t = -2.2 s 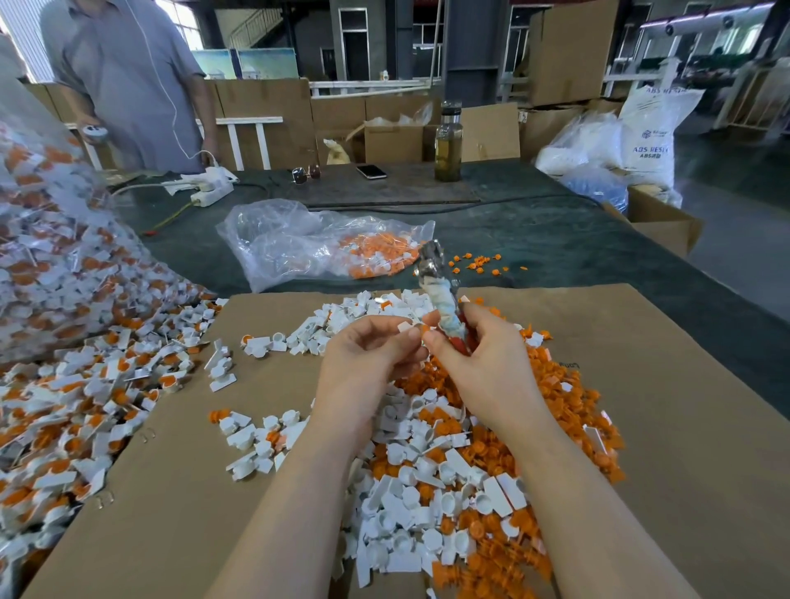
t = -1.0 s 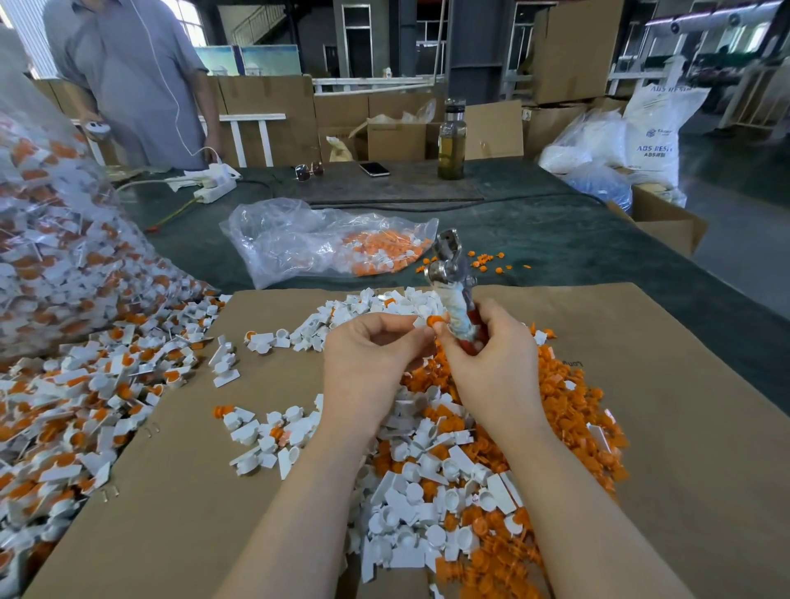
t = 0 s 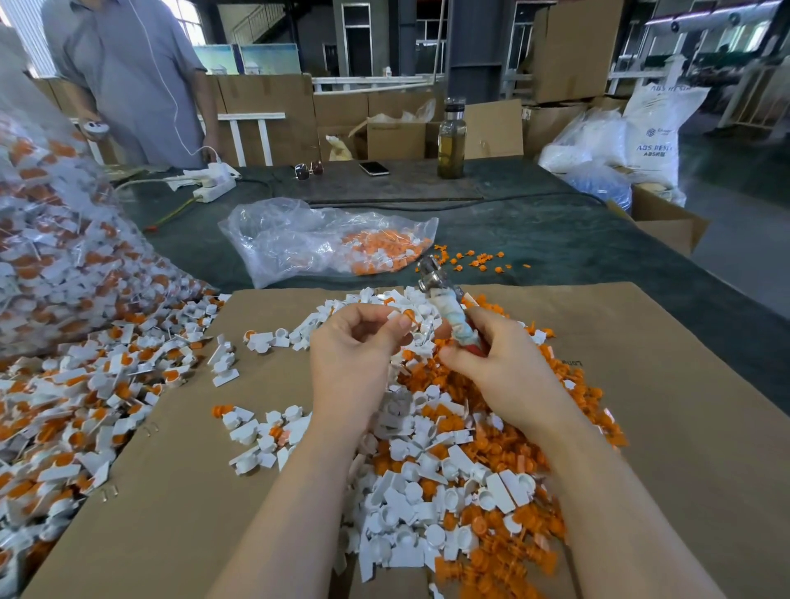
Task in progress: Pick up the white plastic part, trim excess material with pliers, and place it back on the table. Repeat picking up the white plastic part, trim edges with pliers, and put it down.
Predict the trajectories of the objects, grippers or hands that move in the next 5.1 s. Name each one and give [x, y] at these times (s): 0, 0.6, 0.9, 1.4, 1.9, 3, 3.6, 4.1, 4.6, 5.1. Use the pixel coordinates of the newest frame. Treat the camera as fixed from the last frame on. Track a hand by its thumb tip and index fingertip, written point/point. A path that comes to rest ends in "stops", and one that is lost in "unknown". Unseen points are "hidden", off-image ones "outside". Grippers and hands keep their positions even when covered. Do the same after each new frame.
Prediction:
metal pliers with taped handles: [447, 303] [428, 330] [424, 329] [442, 320] [443, 331] [435, 342] [450, 293] [447, 290] [455, 286] [442, 296]
small white plastic part: [404, 315] [386, 307] [381, 306] [282, 323] hidden hidden hidden hidden hidden hidden
small white plastic part: hidden hidden hidden hidden hidden hidden [387, 325] [408, 323] [429, 323] [420, 324]
left hand: [405, 316]/[399, 315] [390, 311]/[387, 310] [387, 312]/[384, 309] [287, 325]/[294, 320] [251, 341]/[254, 332] [339, 359]/[346, 347] [393, 325]/[393, 321] [414, 326]/[408, 329] [439, 326]/[434, 321] [427, 321]/[420, 327]
right hand: [437, 345]/[440, 333] [432, 374]/[419, 361] [435, 372]/[422, 370] [442, 349]/[458, 347] [453, 359]/[467, 362] [452, 368]/[461, 362] [439, 329]/[450, 323] [428, 325]/[447, 321] [435, 322]/[451, 325] [434, 334]/[433, 330]

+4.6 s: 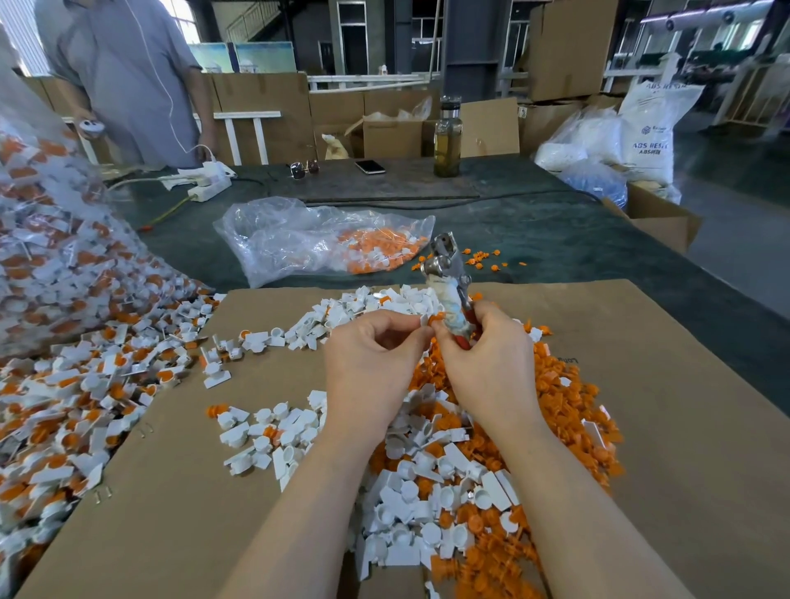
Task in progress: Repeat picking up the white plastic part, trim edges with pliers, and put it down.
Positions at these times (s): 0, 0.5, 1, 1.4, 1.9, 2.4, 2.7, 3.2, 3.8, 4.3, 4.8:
metal pliers with taped handles: [451, 284] [438, 293] [436, 306] [436, 291] [434, 293] [427, 315] [418, 326] [440, 287] [438, 289] [418, 326] [415, 326]
small white plastic part: [425, 321] [416, 322] [387, 307] [414, 320] [415, 321] [386, 307] [374, 301] [407, 316] [415, 317] [373, 299] [372, 296]
left hand: [435, 323]/[430, 319] [423, 319]/[416, 325] [390, 311]/[386, 314] [414, 322]/[408, 326] [416, 322]/[410, 326] [389, 310]/[386, 312] [376, 305]/[375, 307] [409, 317]/[403, 320] [417, 318]/[412, 322] [377, 302]/[375, 304] [379, 302]/[378, 304]
right hand: [432, 320]/[447, 322] [430, 332]/[429, 328] [430, 347]/[431, 343] [420, 324]/[429, 312] [425, 330]/[430, 310] [416, 354]/[423, 342] [415, 369]/[420, 356] [424, 322]/[430, 322] [422, 322]/[430, 320] [412, 369]/[415, 352] [415, 362]/[416, 366]

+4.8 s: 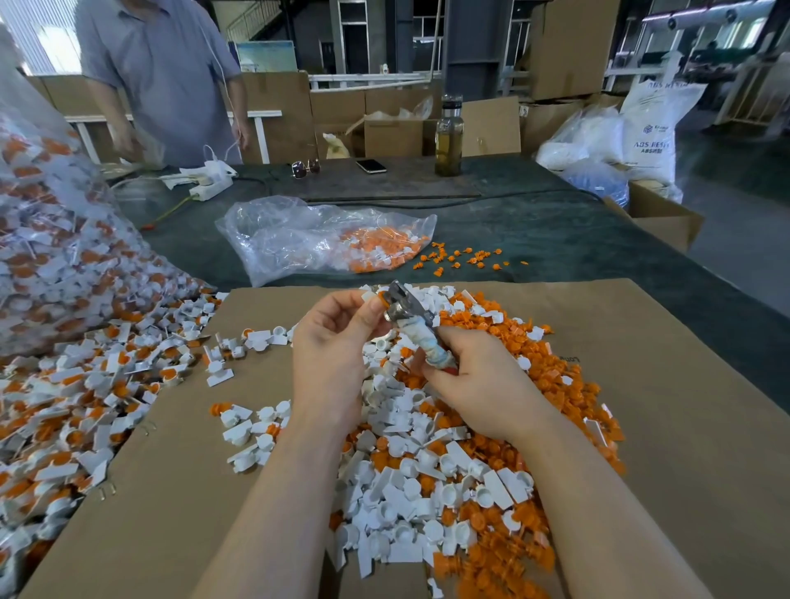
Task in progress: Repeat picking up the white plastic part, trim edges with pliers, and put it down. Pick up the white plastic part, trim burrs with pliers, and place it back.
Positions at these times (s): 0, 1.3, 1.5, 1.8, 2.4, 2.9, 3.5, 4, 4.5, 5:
metal pliers with taped handles: [416, 325] [451, 312] [453, 318] [454, 321] [457, 320] [462, 327] [449, 336] [446, 335] [445, 338] [448, 324]
left hand: [381, 301]/[380, 303] [311, 328]/[313, 317] [300, 369]/[281, 347] [294, 381]/[247, 361] [283, 373]/[229, 367] [359, 365]/[346, 342] [325, 357]/[346, 330] [357, 357]/[368, 335] [369, 351]/[369, 330] [360, 354]/[363, 350]
right hand: [416, 360]/[417, 365] [457, 346]/[464, 342] [461, 347]/[467, 336] [461, 350]/[470, 337] [465, 350]/[475, 339] [471, 356]/[485, 354] [459, 363]/[471, 351] [456, 362]/[470, 355] [459, 365]/[469, 356] [455, 351]/[465, 337]

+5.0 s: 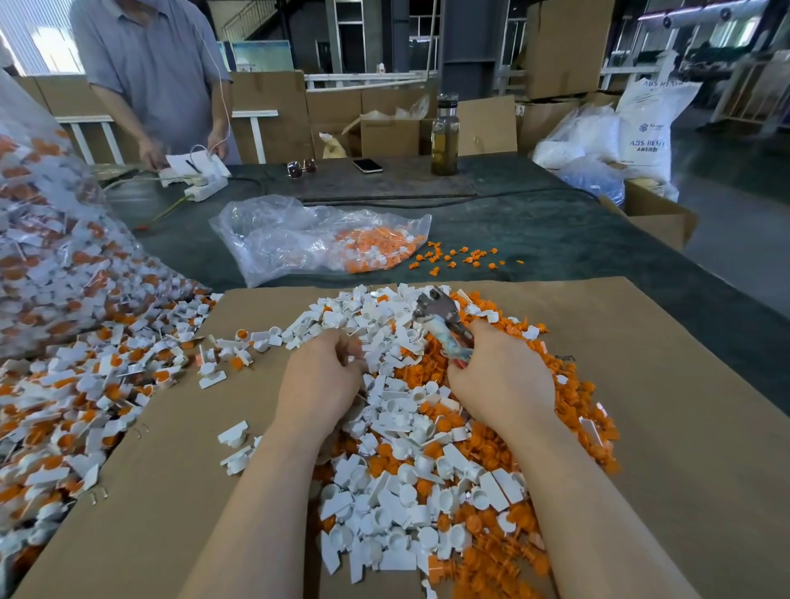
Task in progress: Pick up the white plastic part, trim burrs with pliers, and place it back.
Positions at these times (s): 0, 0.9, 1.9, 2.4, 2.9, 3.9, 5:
metal pliers with taped handles: [443, 324] [454, 293] [454, 282] [456, 282] [444, 285] [422, 325] [432, 318]
small white plastic part: hidden [370, 319] [417, 315] [425, 311] [417, 314] [378, 301] [259, 323]
left hand: [355, 355]/[357, 351] [383, 317]/[387, 312] [425, 323]/[421, 322] [431, 318]/[429, 312] [422, 315]/[419, 315] [381, 306]/[381, 306] [264, 325]/[271, 319]
right hand: [450, 351]/[460, 336] [450, 328]/[457, 322] [435, 313]/[444, 305] [435, 313]/[448, 313] [429, 323]/[437, 319] [415, 368]/[415, 350] [440, 355]/[443, 352]

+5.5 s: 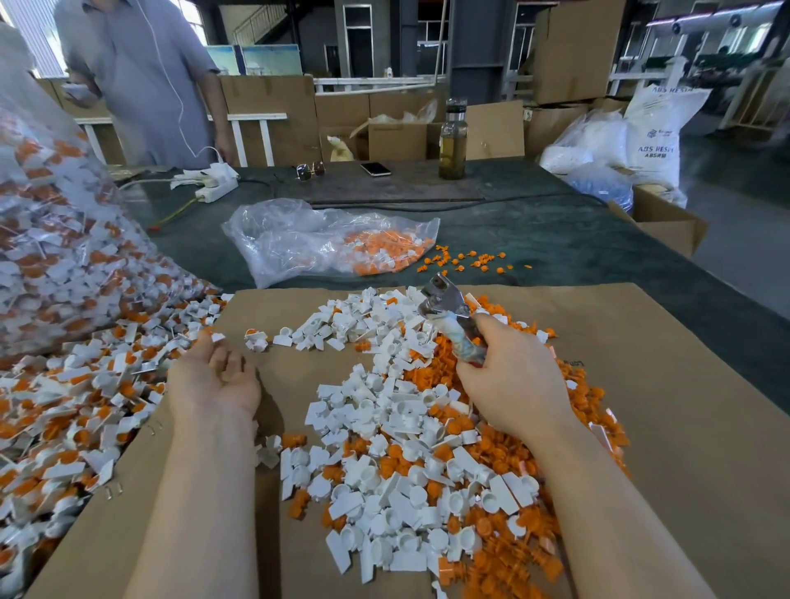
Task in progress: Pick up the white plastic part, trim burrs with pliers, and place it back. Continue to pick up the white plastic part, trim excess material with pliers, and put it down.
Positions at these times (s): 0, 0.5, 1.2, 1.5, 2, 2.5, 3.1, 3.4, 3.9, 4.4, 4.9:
metal pliers with taped handles: [453, 316] [453, 326] [447, 345] [445, 343] [447, 342] [452, 314] [451, 301] [462, 293] stops
small white plastic part: hidden hidden hidden hidden [383, 344] [397, 345] [401, 325] [410, 332] [412, 326] [423, 321] [426, 321]
left hand: [219, 338]/[216, 341] [196, 320]/[193, 330] [404, 397]/[396, 358] [397, 377]/[393, 352] [392, 352]/[401, 324] [408, 361]/[411, 325] [397, 328]/[406, 315] [423, 336]/[410, 324] [425, 334]/[413, 319] [438, 335]/[424, 331] [439, 335]/[427, 332]
right hand: [461, 354]/[463, 350] [462, 356]/[469, 348] [459, 370]/[471, 350] [452, 368]/[465, 347] [456, 369]/[471, 357] [435, 341]/[463, 337] [441, 334]/[450, 329] [441, 320]/[450, 312] [436, 322]/[443, 312] [438, 317]/[451, 316] [439, 324]/[449, 319]

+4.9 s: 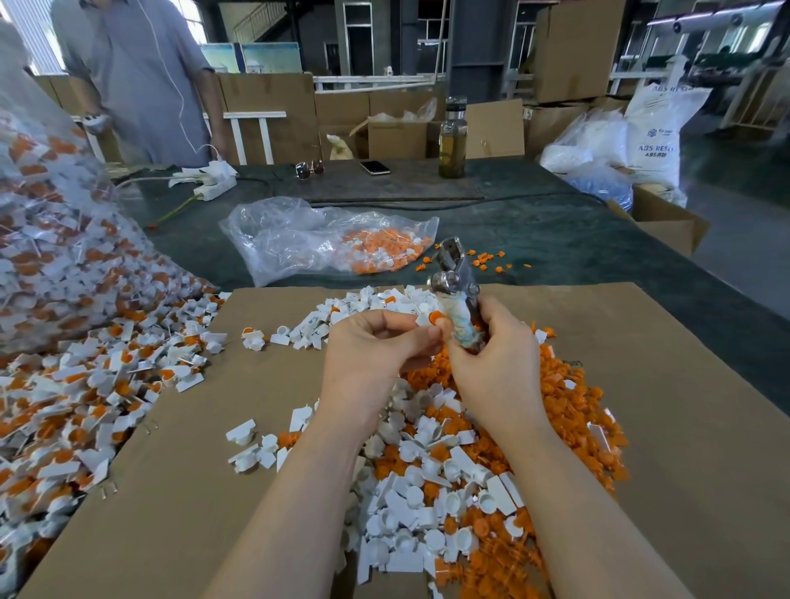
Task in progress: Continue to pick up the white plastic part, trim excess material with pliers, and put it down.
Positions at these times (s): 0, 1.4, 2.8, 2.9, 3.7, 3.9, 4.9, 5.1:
metal pliers with taped handles: [458, 293] [444, 323] [440, 325] [439, 327] [449, 324] [460, 325] [454, 323] [455, 316]
small white plastic part: [425, 320] [398, 310] [285, 316] [255, 333] hidden hidden hidden hidden
left hand: [437, 334]/[425, 331] [399, 315]/[396, 315] [288, 319]/[293, 317] [261, 337]/[269, 331] [322, 315]/[313, 306] [379, 347]/[364, 344] [388, 340]/[395, 318] [387, 343]/[398, 324]
right hand: [438, 323]/[448, 318] [435, 360]/[438, 347] [447, 360]/[450, 358] [448, 360]/[455, 361] [459, 354]/[464, 349] [469, 354]/[482, 346] [444, 353]/[467, 335] [442, 353]/[461, 330]

